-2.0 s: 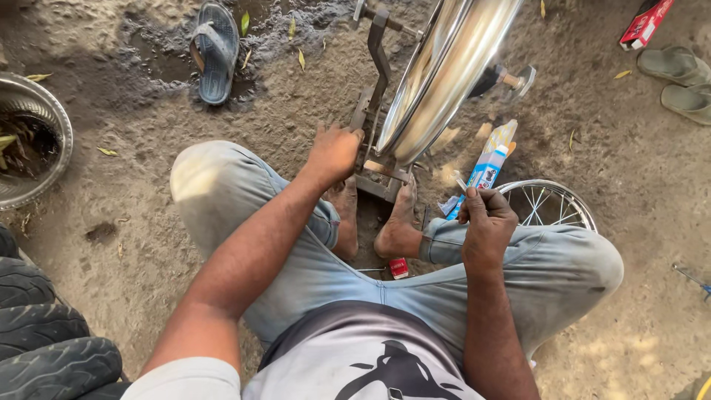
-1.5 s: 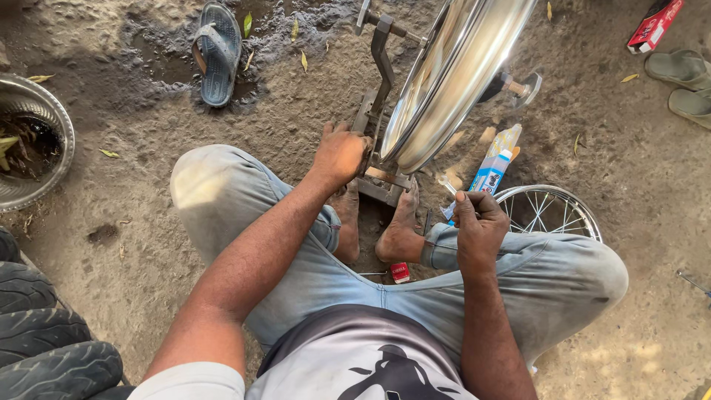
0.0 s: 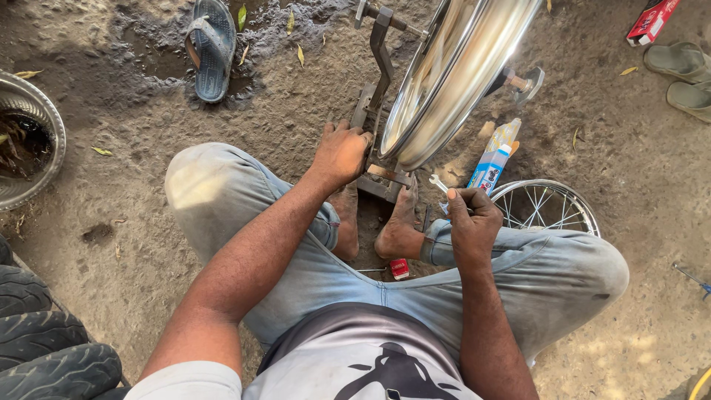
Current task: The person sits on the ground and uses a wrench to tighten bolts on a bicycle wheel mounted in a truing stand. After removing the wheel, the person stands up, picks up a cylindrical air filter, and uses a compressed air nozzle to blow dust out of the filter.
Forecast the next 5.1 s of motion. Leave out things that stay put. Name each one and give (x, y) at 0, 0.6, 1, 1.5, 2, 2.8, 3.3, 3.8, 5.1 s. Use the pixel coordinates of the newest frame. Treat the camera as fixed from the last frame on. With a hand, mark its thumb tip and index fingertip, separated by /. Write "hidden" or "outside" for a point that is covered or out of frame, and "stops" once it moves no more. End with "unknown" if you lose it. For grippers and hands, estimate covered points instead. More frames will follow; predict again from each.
chrome spoked wheel: (458, 72) (458, 72) (458, 72) (458, 72) (458, 72) (458, 72) (458, 72) (458, 72) (406, 168)
small silver wrench: (442, 186) (442, 199) (441, 197) (437, 190) (422, 189) (421, 175) (421, 168) (420, 169) hidden
dark metal truing stand: (373, 147) (377, 160) (379, 157) (377, 152) (364, 156) (384, 178) (403, 193) (400, 194) (409, 195)
left hand: (368, 149)/(369, 144) (371, 161)/(370, 157) (372, 160)/(371, 154) (372, 156)/(370, 147) (357, 155)/(356, 147) (355, 162)/(360, 147) (367, 169)/(372, 153) (363, 171)/(370, 161) (406, 186)/(406, 178)
right hand: (451, 192)/(449, 197) (451, 206)/(450, 211) (450, 202)/(450, 207) (448, 197)/(447, 201) (430, 194)/(431, 201) (423, 175)/(422, 169) (415, 190)/(418, 186) (416, 188)/(419, 185) (421, 187)/(428, 186)

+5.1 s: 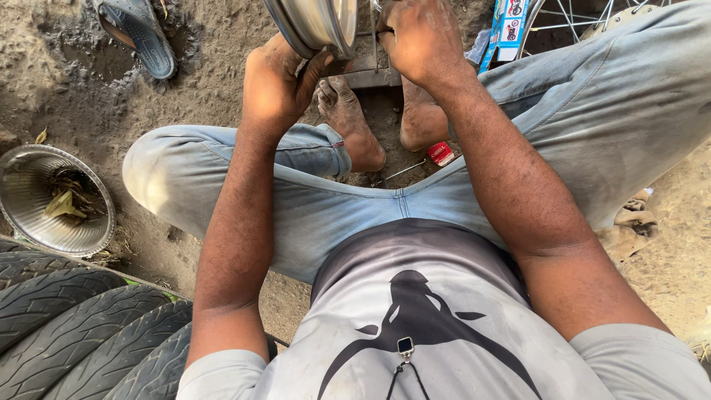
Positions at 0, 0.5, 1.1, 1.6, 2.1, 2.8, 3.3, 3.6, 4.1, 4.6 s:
chrome spoked wheel: (317, 24) (318, 22) outside outside outside outside outside outside outside outside
dark metal truing stand: (368, 56) (368, 54) (367, 42) (363, 42) (361, 47) (358, 49) (349, 37) stops
left hand: (331, 51)/(327, 38) (332, 50)/(327, 43) outside outside outside (312, 38)/(309, 25) (283, 30)/(282, 35) outside outside outside
right hand: (385, 34)/(394, 27) (386, 34)/(392, 27) (385, 33)/(392, 23) (384, 29)/(387, 22) (385, 31)/(386, 20) (384, 32)/(387, 23) (398, 11)/outside outside outside outside

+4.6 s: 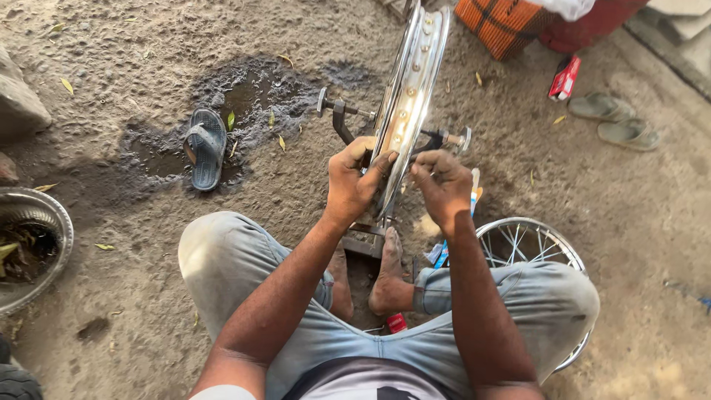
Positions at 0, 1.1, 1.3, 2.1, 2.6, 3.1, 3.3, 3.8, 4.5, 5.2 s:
chrome spoked wheel: (407, 109) (407, 105) (407, 102) (403, 101) (405, 123) (406, 121) (409, 109) (405, 95) (408, 94) (399, 98)
left hand: (391, 157)/(390, 148) (389, 164)/(391, 153) (391, 159)/(390, 158) (389, 155)/(385, 158) (385, 173)/(385, 165) (391, 160)/(395, 151) (394, 155)/(390, 153) (396, 143)/(393, 148) (393, 140)/(387, 150) (388, 145)/(389, 148)
right hand: (413, 167)/(415, 161) (420, 124)/(413, 126) (426, 145)/(420, 169) (382, 203)/(403, 206) (381, 215)/(393, 219) (423, 120)/(420, 131) (416, 113)/(420, 115) (408, 145)/(404, 124) (398, 151)/(422, 150) (396, 164)/(417, 174)

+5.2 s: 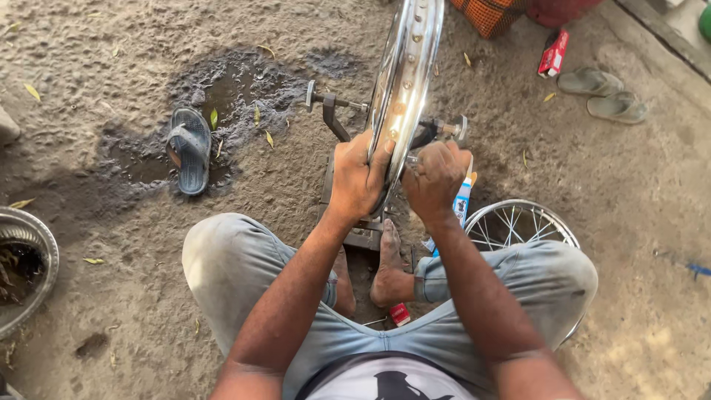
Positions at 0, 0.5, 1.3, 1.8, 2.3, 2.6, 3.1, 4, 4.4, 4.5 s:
chrome spoked wheel: (400, 89) (400, 103) (400, 109) (395, 170) stops
small silver wrench: hidden hidden (441, 226) (473, 197) (491, 197) hidden hidden hidden hidden hidden
dark metal truing stand: (364, 222) (364, 222) (364, 222) (364, 222) (364, 222) (376, 231) (379, 235) (374, 224) (367, 212) (358, 195)
left hand: (390, 141)/(391, 143) (387, 149)/(390, 147) outside (307, 170)/(307, 141) unknown
right hand: (397, 159)/(420, 168) (397, 163)/(423, 175) (434, 229)/(454, 242) (475, 210)/(464, 217) (488, 204)/(485, 200) (410, 213)/(417, 209) (398, 228)/(402, 213) (407, 221)/(403, 211) (418, 209)/(419, 196) (428, 190)/(439, 182)

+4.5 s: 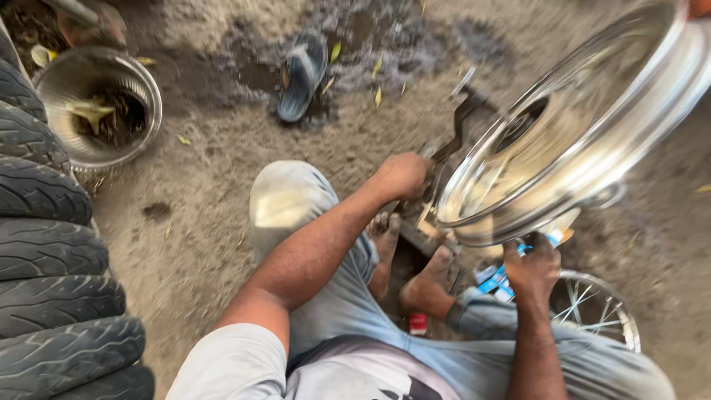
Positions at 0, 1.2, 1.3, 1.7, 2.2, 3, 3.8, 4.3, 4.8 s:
chrome spoked wheel: (567, 133) (563, 137) (560, 139) (560, 139) (549, 152) (591, 174) (580, 178) (568, 183) (570, 184)
dark metal truing stand: (431, 200) (521, 261) (521, 261) (536, 254) (479, 274) (500, 260) (509, 267) (502, 268) (499, 268)
left hand: (420, 183)/(420, 176) (563, 230)/(578, 156) (558, 224)/(578, 158) (548, 227)/(579, 159) (523, 245)/(545, 191) (540, 234)/(585, 176) (535, 233)/(576, 180) (532, 233)/(568, 178) (531, 233)/(567, 182)
right hand: (509, 236)/(524, 233) (611, 229)/(618, 224) (613, 223)/(624, 216) (606, 193)/(626, 183) (585, 198)/(604, 189) (552, 264)/(575, 241) (552, 263)/(567, 240) (547, 267)/(573, 246) (552, 263)/(572, 241)

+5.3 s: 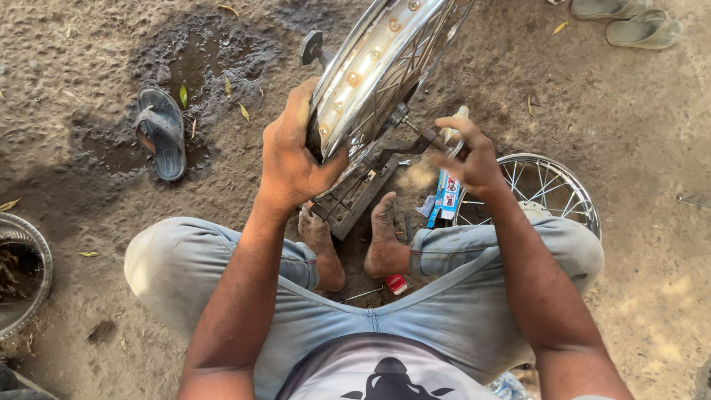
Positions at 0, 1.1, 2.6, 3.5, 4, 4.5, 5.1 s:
chrome spoked wheel: (383, 83) (361, 131) hidden (285, 73) (271, 108) (256, 143) (353, 181)
dark metal truing stand: (361, 186) (372, 189) (384, 169) (393, 146) hidden hidden (472, 92)
right hand: (431, 159)/(438, 129) (430, 162)/(441, 134) (432, 166)/(450, 139) (426, 153)/(437, 118) unknown

